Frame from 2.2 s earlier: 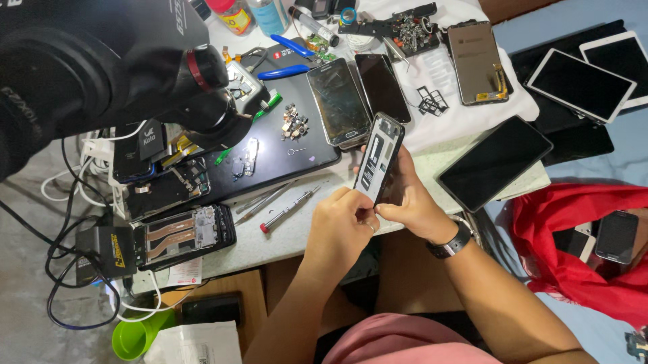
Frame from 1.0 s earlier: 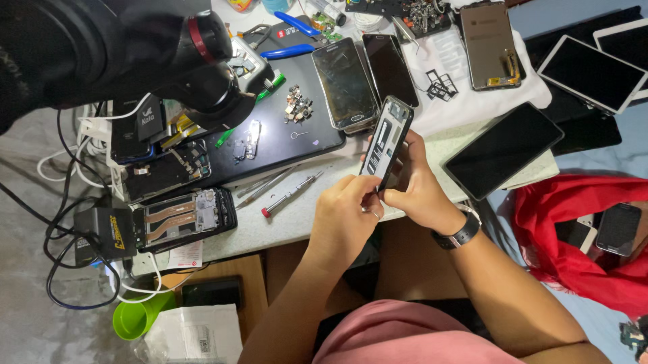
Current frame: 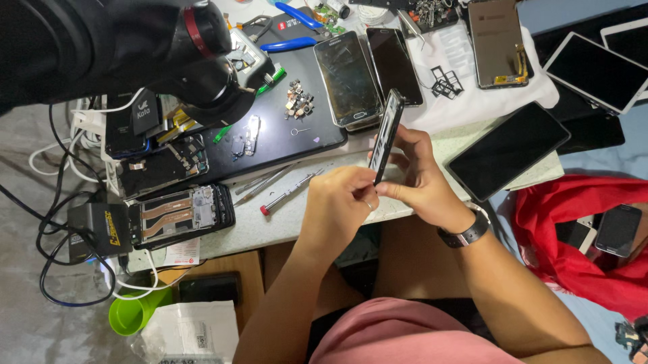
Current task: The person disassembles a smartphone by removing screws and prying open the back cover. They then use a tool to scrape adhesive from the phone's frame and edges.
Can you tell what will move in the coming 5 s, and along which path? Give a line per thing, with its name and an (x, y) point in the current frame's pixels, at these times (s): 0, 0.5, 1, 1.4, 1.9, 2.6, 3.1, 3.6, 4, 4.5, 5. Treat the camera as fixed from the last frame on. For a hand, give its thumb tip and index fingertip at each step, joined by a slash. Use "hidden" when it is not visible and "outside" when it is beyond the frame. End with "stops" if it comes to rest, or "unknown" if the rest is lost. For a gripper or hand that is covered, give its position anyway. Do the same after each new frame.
opened Samsung smartphone: (386, 139) (381, 148) (384, 145) (385, 142) (384, 143) (390, 143) (389, 162) (396, 167) (392, 170) stops
left hand: (373, 192)/(372, 177) (365, 183)/(368, 169) (367, 193)/(370, 182) (367, 196)/(370, 183) (365, 192)/(369, 177) (370, 203)/(373, 185) (373, 218)/(378, 196) (384, 224)/(390, 202) (386, 231)/(385, 204) (391, 232)/(387, 197) (391, 234)/(389, 199)
right hand: (378, 190)/(394, 129) (377, 183)/(394, 122) (377, 186)/(397, 118) (376, 191)/(397, 119) (378, 190)/(396, 118) (379, 193)/(396, 129) (381, 205)/(386, 161) (390, 216)/(399, 163) (387, 220)/(394, 161) (389, 226)/(395, 162) (391, 223)/(405, 156)

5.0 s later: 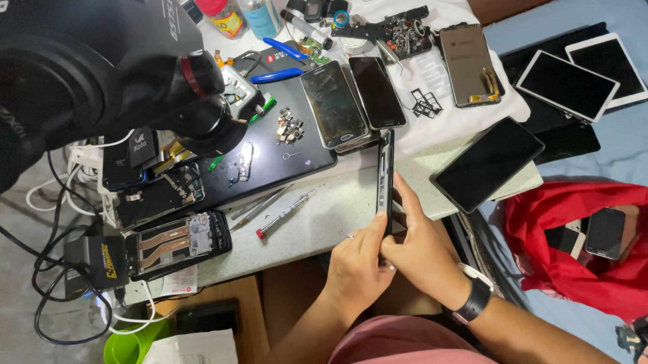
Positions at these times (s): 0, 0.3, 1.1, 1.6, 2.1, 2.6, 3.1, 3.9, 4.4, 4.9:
opened Samsung smartphone: (386, 188) (388, 187) (386, 182) (386, 179) (385, 179) (383, 177) (377, 173) (398, 166) (398, 162) (394, 170)
left hand: (386, 248)/(381, 214) (385, 238)/(382, 218) (387, 237)/(382, 221) (385, 238)/(383, 224) (377, 237)/(378, 222) (381, 240)/(381, 219) (361, 229)/(367, 214) (343, 202)/(349, 192) (341, 196)/(346, 181) (341, 194)/(340, 182)
right hand: (385, 238)/(394, 171) (385, 242)/(392, 184) (390, 242)/(397, 192) (390, 240)/(399, 200) (379, 237)/(389, 201) (380, 246)/(382, 204) (381, 241)/(388, 205) (393, 202)/(408, 176) (387, 193)/(409, 167) (403, 176)/(393, 173)

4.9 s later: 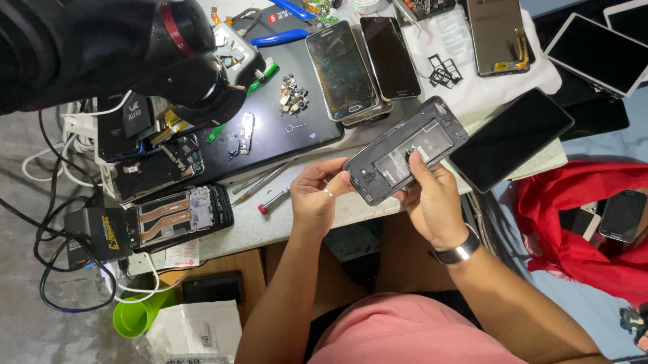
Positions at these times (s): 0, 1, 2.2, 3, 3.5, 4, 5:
opened Samsung smartphone: (405, 151) (400, 152) (401, 175) (403, 167) stops
thin metal pry tool: (262, 183) (262, 183) (262, 183) (260, 176) (265, 177) (274, 164) (332, 162)
left hand: (346, 174)/(346, 161) (340, 171)/(341, 156) (303, 150)/(309, 143) (261, 180)/(263, 175) (260, 187)/(265, 175) (267, 178)/(270, 166) (350, 162)/(344, 150)
right hand: (414, 157)/(403, 153) (412, 157)/(401, 159) (431, 152)/(376, 146) (438, 143)/(391, 130) (448, 140)/(390, 130) (447, 138)/(391, 127) (445, 135)/(381, 137)

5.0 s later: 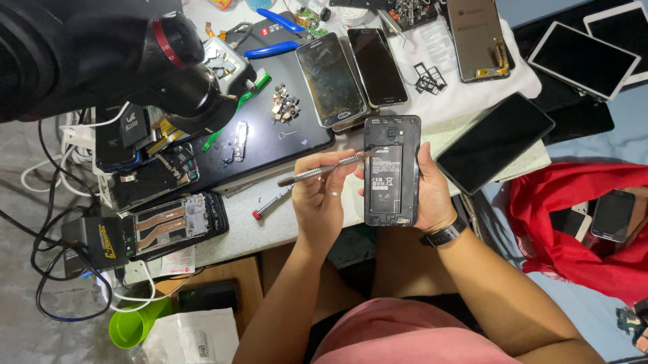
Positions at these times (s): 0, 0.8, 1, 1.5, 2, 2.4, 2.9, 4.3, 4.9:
thin metal pry tool: (324, 169) (343, 174) (346, 174) (328, 129) (329, 156) (339, 212) (347, 222) (374, 269) (307, 245)
left hand: (342, 168)/(335, 157) (359, 172)/(358, 165) (360, 170)/(360, 163) (346, 142)/(340, 127) (350, 155)/(344, 145) (357, 211)/(352, 203) (368, 220)/(359, 214) (382, 239)/(375, 249) (334, 229)/(331, 237)
right hand: (432, 142)/(373, 145) (429, 144)/(370, 156) (428, 145)/(370, 158) (421, 145)/(365, 149) (418, 141)/(367, 147) (422, 139)/(369, 144) (421, 139)/(369, 143) (423, 136)/(371, 143) (426, 135)/(373, 140)

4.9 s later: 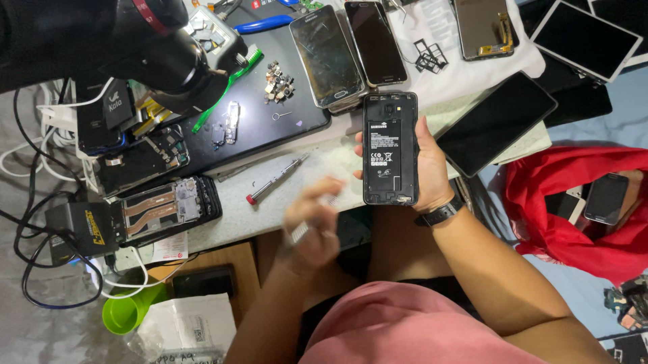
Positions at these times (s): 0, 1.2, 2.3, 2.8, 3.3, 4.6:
opened Samsung smartphone: (391, 149) (393, 148) (393, 150) (393, 148) (393, 146) (390, 128)
thin metal pry tool: (302, 231) (312, 178) (255, 162) (260, 165) stops
left hand: (331, 213)/(327, 222) (400, 208)/(402, 204) (273, 167)/(281, 151) (290, 171)/(291, 161) (314, 174)/(317, 167) (363, 175)/(371, 154)
right hand: (426, 114)/(371, 120) (435, 116)/(375, 117) (433, 116)/(375, 118) (436, 115)/(375, 117) (428, 123)/(381, 113) (386, 135)/(410, 96)

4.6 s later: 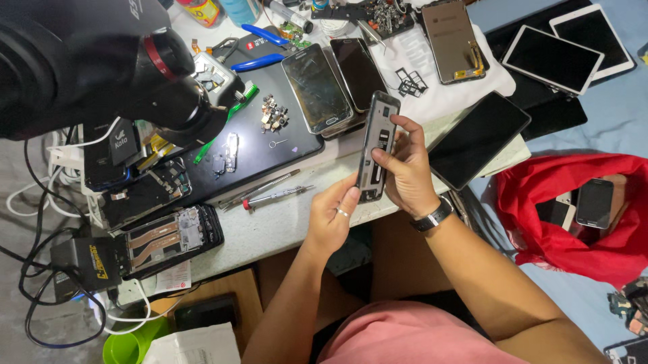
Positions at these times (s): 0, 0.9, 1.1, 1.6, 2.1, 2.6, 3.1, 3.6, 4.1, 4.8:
opened Samsung smartphone: (378, 147) (371, 137) (371, 136) (370, 135) (369, 136) (361, 139) (359, 144) (357, 146) (366, 145) (365, 148)
left hand: (357, 191)/(362, 171) (336, 175)/(348, 163) (336, 174)/(347, 162) (336, 176)/(347, 164) (335, 175)/(345, 160) (368, 200)/(372, 186) (370, 201)/(370, 193) (370, 206)/(374, 197) (276, 210)/(274, 206) (220, 204)/(214, 200)
right hand: (375, 153)/(393, 118) (391, 151)/(389, 130) (389, 151)/(388, 127) (389, 152)/(389, 131) (389, 152)/(388, 127) (379, 152)/(392, 111) (365, 162)/(387, 114) (365, 160)/(382, 114) (377, 155)/(390, 113) (379, 151)/(391, 125)

